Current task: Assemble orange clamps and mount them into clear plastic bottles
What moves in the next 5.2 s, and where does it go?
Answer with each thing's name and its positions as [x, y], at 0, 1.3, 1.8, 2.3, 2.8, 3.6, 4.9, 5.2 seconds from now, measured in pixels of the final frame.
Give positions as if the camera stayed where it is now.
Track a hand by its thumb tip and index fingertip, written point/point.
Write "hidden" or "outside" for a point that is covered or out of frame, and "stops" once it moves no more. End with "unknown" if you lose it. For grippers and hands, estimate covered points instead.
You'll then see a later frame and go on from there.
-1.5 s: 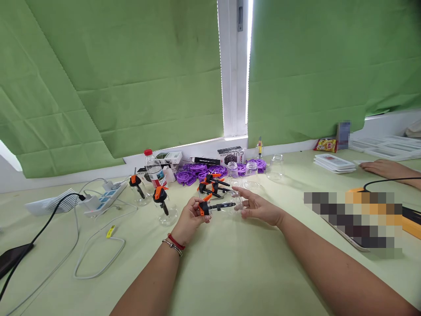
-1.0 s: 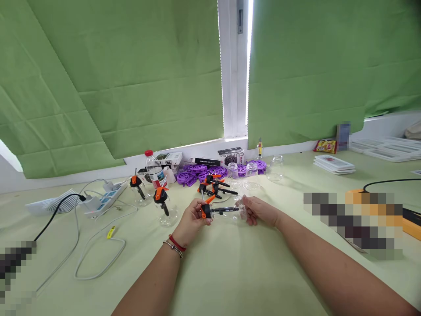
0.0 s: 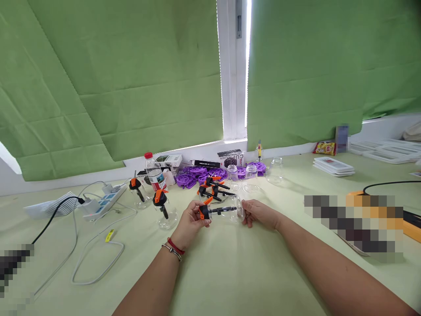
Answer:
orange and black pump head: [211, 211] [210, 209] [210, 210] [211, 212] [208, 206] [186, 193] [181, 191] [181, 191]
clear plastic bottle: [229, 210] [227, 206] [227, 208] [229, 210] [225, 208] [191, 212] [184, 204] [184, 204]
left hand: [213, 220]/[205, 207] [211, 219]/[204, 205] [210, 220]/[204, 206] [209, 221]/[206, 207] [208, 214]/[204, 196] [192, 198]/[188, 187] [209, 218]/[209, 203] [210, 214]/[206, 198]
right hand: [241, 200]/[242, 216] [241, 213]/[234, 190] [240, 209]/[235, 197] [240, 204]/[236, 205] [237, 203]/[230, 204] [228, 223]/[221, 209] [225, 189]/[223, 191] [225, 186]/[221, 183]

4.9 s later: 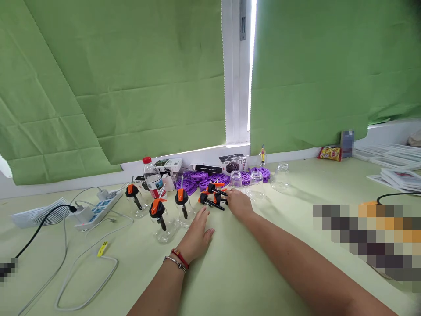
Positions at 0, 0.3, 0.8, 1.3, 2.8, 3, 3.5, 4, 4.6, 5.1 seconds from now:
orange and black pump head: [216, 190] [217, 189] [220, 232] hidden [220, 230] [222, 230] [222, 235] [224, 228] stops
clear plastic bottle: [256, 185] [256, 185] [256, 185] [257, 187] [246, 230] [242, 229] [243, 234] [245, 229] stops
left hand: [212, 229]/[212, 212] [213, 225]/[209, 207] [215, 218]/[214, 217] unknown
right hand: [228, 197]/[226, 198] [229, 193]/[224, 190] [240, 230]/[235, 223] [250, 199]/[260, 186] [261, 246]/[244, 211] [255, 248]/[243, 214] [257, 244]/[241, 219] [259, 240]/[247, 213] stops

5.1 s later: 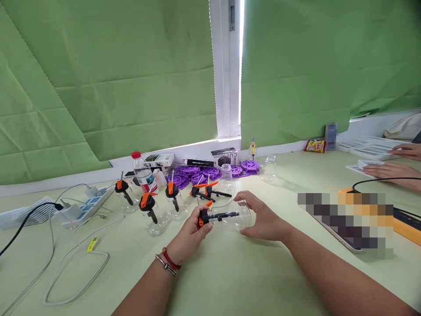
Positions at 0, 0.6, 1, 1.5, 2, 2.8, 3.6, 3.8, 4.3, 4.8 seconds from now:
right hand: [245, 229]/[235, 203] [244, 200]/[235, 208] [243, 206]/[235, 210] [244, 213]/[236, 198] [243, 207]/[234, 197] [243, 204]/[233, 204] [245, 201]/[237, 214] [245, 212]/[236, 195] [243, 202]/[240, 218] [242, 215]/[235, 194]

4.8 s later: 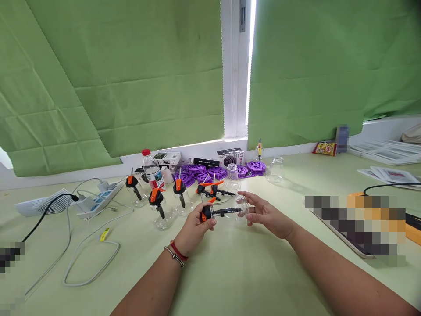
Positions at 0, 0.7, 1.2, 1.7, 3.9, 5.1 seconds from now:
orange and black pump head: [214, 212] [214, 212] [216, 213] [215, 213] [163, 211] [163, 211]
clear plastic bottle: [233, 211] [234, 210] [236, 214] [234, 213] [168, 228] [168, 228]
orange and black pump head: [220, 190] [220, 190] [220, 190] [220, 190] [220, 190] [211, 213]
left hand: [217, 219]/[214, 206] [218, 219]/[214, 205] [218, 221]/[215, 206] [217, 220]/[215, 206] [224, 233]/[230, 218] [212, 209]/[206, 202]
right hand: [247, 213]/[240, 193] [249, 215]/[241, 192] [248, 201]/[240, 209] [245, 211]/[237, 196] [213, 203]/[210, 199] [225, 217]/[224, 212]

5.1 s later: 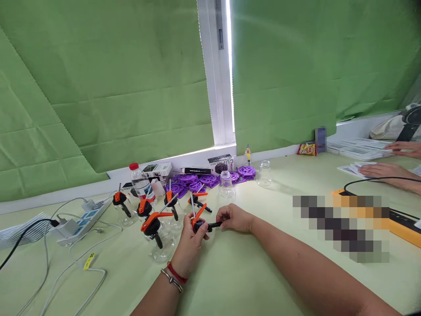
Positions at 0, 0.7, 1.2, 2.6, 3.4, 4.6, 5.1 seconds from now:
clear plastic bottle: [226, 187] [227, 186] [238, 187] [227, 222] [227, 226] stops
left hand: [205, 220]/[199, 214] [199, 216]/[204, 224] [198, 215]/[201, 223] [201, 219]/[206, 231] [203, 219]/[201, 230] stops
right hand: [220, 227]/[219, 222] [224, 195]/[231, 184] [245, 193]/[245, 182] [234, 221]/[230, 208] [238, 205]/[229, 207] [236, 205]/[234, 224] [234, 215]/[232, 221]

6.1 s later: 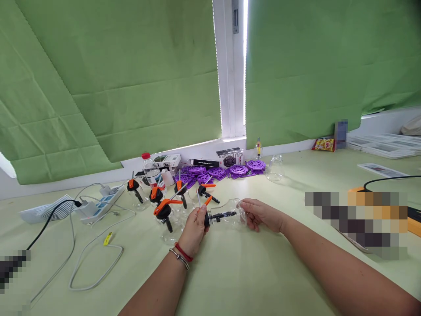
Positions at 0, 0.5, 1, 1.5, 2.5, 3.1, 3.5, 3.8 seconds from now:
right hand: [241, 204]/[242, 213] [244, 214]/[236, 195] [241, 199]/[238, 218] [243, 210]/[235, 202] [241, 216]/[233, 199] [242, 203]/[233, 205] [241, 212]/[234, 201] [241, 204]/[239, 214]

